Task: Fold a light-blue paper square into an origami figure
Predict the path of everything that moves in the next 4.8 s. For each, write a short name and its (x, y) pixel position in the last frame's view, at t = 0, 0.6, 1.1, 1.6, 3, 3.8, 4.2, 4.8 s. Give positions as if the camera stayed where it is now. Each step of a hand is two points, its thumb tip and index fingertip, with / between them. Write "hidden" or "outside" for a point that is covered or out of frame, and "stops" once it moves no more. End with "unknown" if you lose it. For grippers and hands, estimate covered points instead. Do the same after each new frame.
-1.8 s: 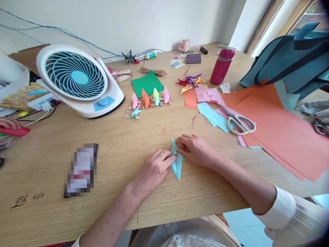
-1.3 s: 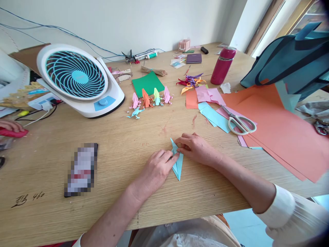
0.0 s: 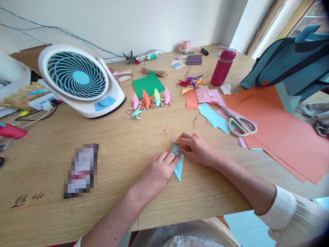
left hand: (171, 166)/(180, 156) (171, 165)/(180, 156) (172, 165)/(181, 157) (172, 168)/(181, 157) (173, 170)/(182, 158) (166, 161)/(173, 160) (171, 158)/(173, 161) (170, 156)/(172, 157)
right hand: (180, 149)/(174, 146) (179, 149)/(174, 147) (184, 151)/(178, 151) (188, 162)/(182, 160) (179, 149)/(172, 143) (183, 157)/(176, 154) stops

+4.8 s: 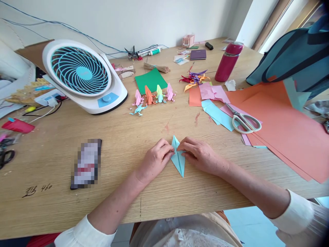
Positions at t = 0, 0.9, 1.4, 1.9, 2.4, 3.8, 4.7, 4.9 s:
left hand: (172, 152)/(174, 153) (166, 163)/(177, 154) (174, 176)/(176, 154) (176, 177)/(176, 154) (178, 176)/(176, 153) (176, 167)/(179, 155) (182, 170)/(183, 154) (181, 170)/(183, 154)
right hand: (185, 153)/(178, 153) (185, 152)/(174, 152) (184, 154)/(173, 152) (185, 153)/(173, 150) (185, 153)/(171, 148) (181, 153)/(174, 152) (184, 149)/(174, 149) (183, 148)/(175, 148)

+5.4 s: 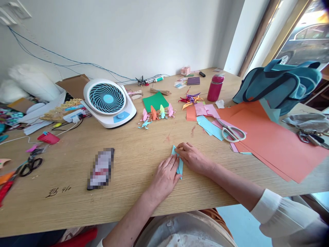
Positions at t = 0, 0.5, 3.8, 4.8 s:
light-blue origami paper: (179, 163) (179, 162) (178, 159) (176, 155)
left hand: (181, 174)/(180, 160) (181, 174)/(180, 160) (181, 176)/(180, 158) (176, 149)/(170, 137)
right hand: (179, 156)/(176, 156) (178, 155)/(176, 155) (186, 136)/(182, 131) (175, 144)/(176, 144)

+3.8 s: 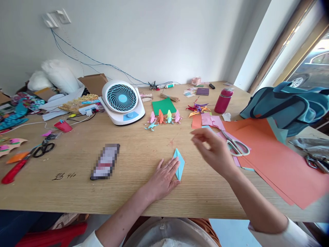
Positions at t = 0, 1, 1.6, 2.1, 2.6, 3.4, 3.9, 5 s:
light-blue origami paper: (179, 165) (177, 160) (173, 156) (174, 153) (171, 155) (175, 152) (176, 152) (170, 159)
left hand: (180, 182)/(181, 164) (179, 154)/(175, 142) (174, 150)/(173, 149) (175, 150)/(173, 150) (175, 151)/(171, 152) (173, 147)/(169, 154) stops
right hand: (190, 143)/(187, 137) (178, 149)/(179, 150) (176, 146)/(178, 145) (175, 147)/(177, 149) (170, 153)/(177, 159) (172, 151)/(176, 157) (172, 151)/(176, 156) (168, 158)/(173, 164)

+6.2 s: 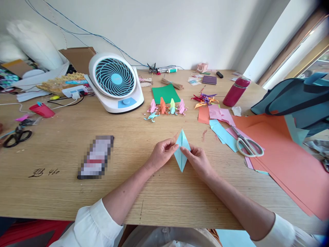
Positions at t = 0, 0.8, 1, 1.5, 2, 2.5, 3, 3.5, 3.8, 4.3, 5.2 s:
left hand: (180, 145)/(174, 152) (176, 142)/(175, 149) (179, 145)/(174, 151) (180, 147)/(177, 150) (181, 149)/(176, 152) (184, 153)/(178, 154) (181, 155)/(175, 156) (181, 154)/(176, 155) (181, 154)/(177, 155) (180, 154)/(176, 154) (181, 149)/(179, 150)
right hand: (181, 148)/(182, 156) (185, 145)/(185, 149) (185, 144)/(185, 149) (183, 146)/(184, 150) (182, 147)/(184, 151) (183, 147)/(184, 150) (184, 147)/(186, 152) (188, 142)/(189, 152) (187, 144)/(189, 147) (187, 143)/(186, 143) (185, 151)/(186, 152)

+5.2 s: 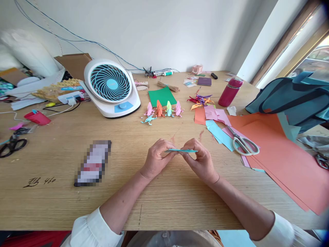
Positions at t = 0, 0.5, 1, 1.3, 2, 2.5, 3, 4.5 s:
left hand: (177, 151)/(176, 152) (174, 146)/(174, 147) (175, 150)/(173, 152) (171, 150)/(174, 152) (170, 149)/(172, 152) (176, 152)/(175, 153) (176, 153)/(176, 149) (181, 153)/(179, 156)
right hand: (182, 153)/(182, 154) (181, 147)/(185, 149) (179, 151)/(181, 148) (180, 152)/(180, 146) (178, 154)/(178, 146) (182, 148)/(179, 140) (184, 146)/(184, 136) (179, 153)/(180, 150)

